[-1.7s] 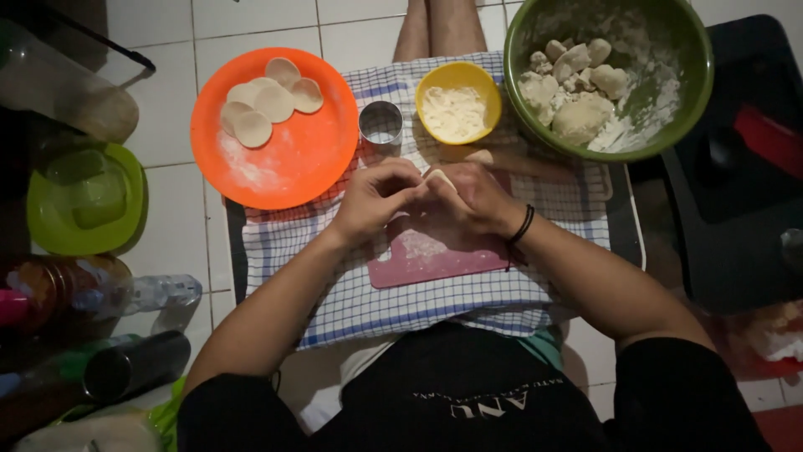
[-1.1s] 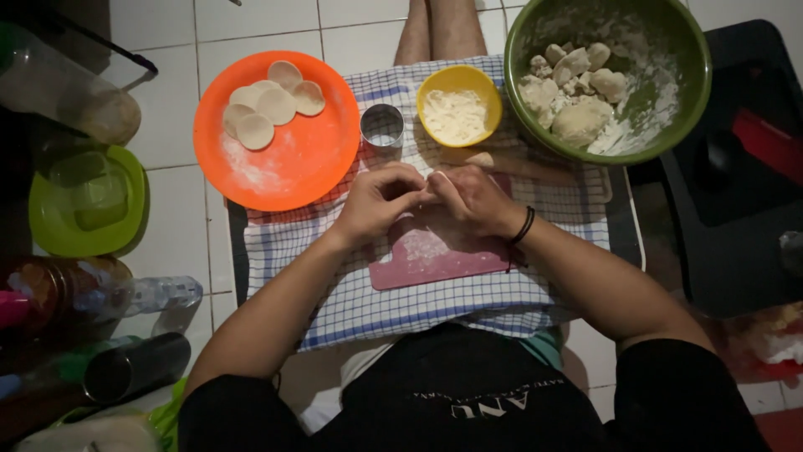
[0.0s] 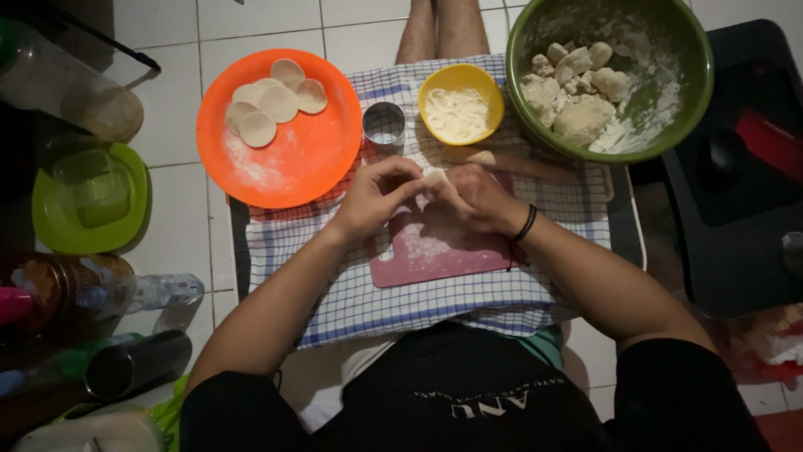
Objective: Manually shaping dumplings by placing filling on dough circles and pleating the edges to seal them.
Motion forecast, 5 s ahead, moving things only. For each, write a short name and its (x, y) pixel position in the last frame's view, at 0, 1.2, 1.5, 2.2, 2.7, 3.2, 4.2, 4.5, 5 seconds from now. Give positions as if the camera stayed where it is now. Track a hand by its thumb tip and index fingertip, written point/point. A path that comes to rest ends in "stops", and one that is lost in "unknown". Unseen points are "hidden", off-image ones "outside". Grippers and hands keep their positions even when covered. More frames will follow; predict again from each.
right hand: (430, 183)/(452, 206) (427, 190)/(443, 212) (429, 191)/(446, 210) (425, 203)/(447, 213) (417, 207)/(438, 211) (425, 196)/(430, 199) (424, 208)/(438, 212) (426, 196)/(436, 205) (423, 204)/(441, 214)

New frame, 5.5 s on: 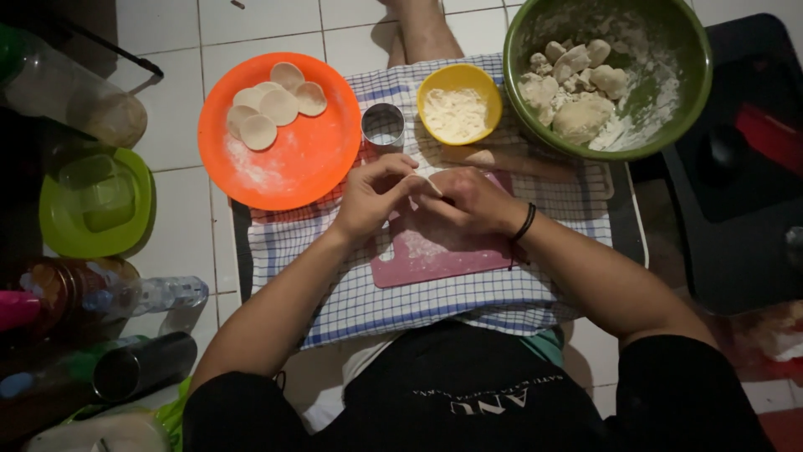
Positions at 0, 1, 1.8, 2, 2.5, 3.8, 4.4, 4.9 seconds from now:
left hand: (423, 183)/(421, 179) (425, 184)/(416, 190) (410, 168)/(412, 181) (412, 170)/(415, 179) (413, 171)/(416, 179) (427, 192)/(424, 186) (422, 186)/(420, 184) (420, 185)/(418, 185)

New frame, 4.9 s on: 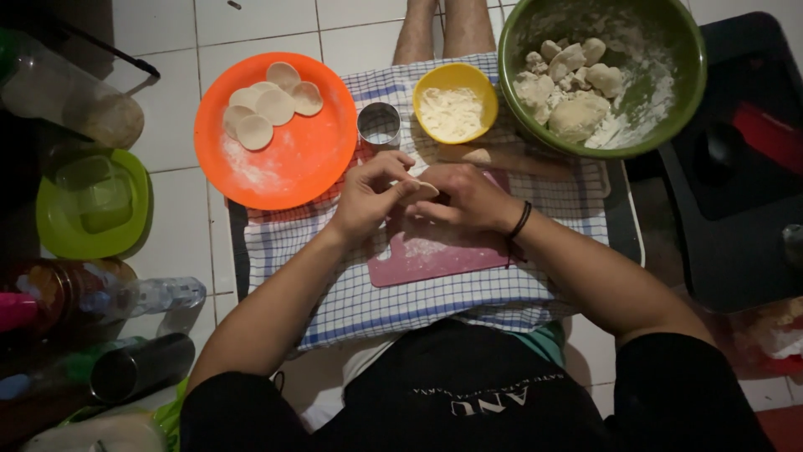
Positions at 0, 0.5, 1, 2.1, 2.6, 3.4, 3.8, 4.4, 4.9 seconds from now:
left hand: (418, 184)/(415, 184) (428, 195)/(422, 187) (410, 167)/(411, 170) (410, 174)/(415, 161) (418, 186)/(412, 189) (412, 174)/(413, 186) (419, 185)/(418, 183) (421, 188)/(413, 190) (426, 194)/(423, 181)

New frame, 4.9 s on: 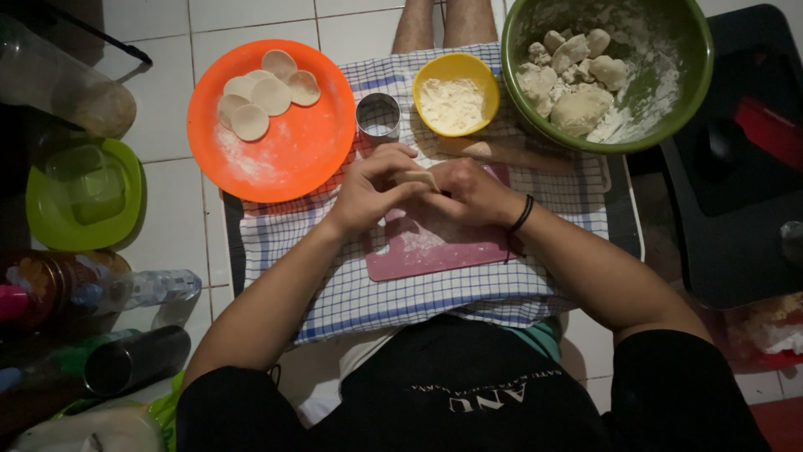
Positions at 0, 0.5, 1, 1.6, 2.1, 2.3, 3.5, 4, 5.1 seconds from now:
left hand: (425, 187)/(422, 174) (420, 175)/(415, 178) (420, 177)/(414, 160) (415, 172)/(412, 160) (403, 168)/(398, 171) (411, 172)/(410, 175) (411, 173)/(410, 177) (420, 183)/(414, 188) (419, 177)/(416, 172)
right hand: (420, 196)/(442, 204) (411, 198)/(429, 201) (417, 190)/(435, 201) (410, 197)/(421, 197) (418, 181)/(435, 194) (412, 190)/(428, 195) (414, 198)/(436, 207) stops

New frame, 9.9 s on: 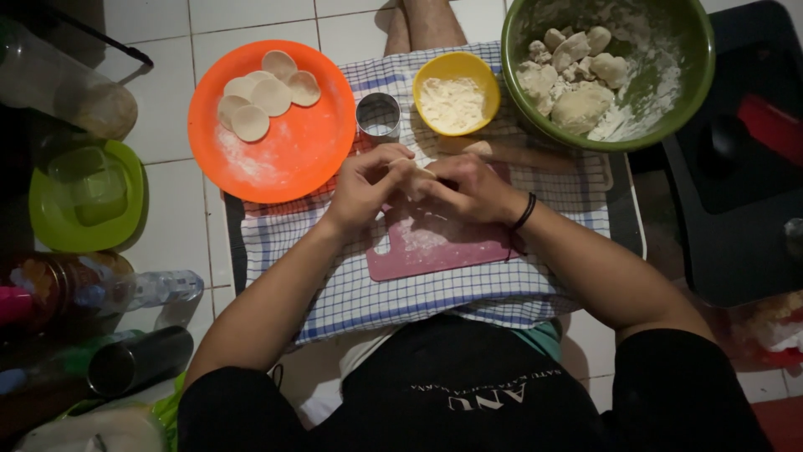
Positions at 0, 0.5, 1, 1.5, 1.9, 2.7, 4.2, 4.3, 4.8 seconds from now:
left hand: (412, 166)/(411, 172) (403, 160)/(409, 163) (413, 173)/(408, 148) (413, 163)/(415, 164) (413, 165)/(415, 170) (424, 187)/(418, 145) (420, 187)/(415, 155) (424, 182)/(418, 157) (416, 179)/(424, 167)
right hand: (419, 184)/(431, 198) (421, 180)/(440, 196) (419, 196)/(441, 193) (417, 195)/(429, 197) (419, 179)/(439, 189) (427, 159)/(441, 181) (430, 165)/(409, 160) (430, 166)/(410, 162) (430, 173)/(416, 171)

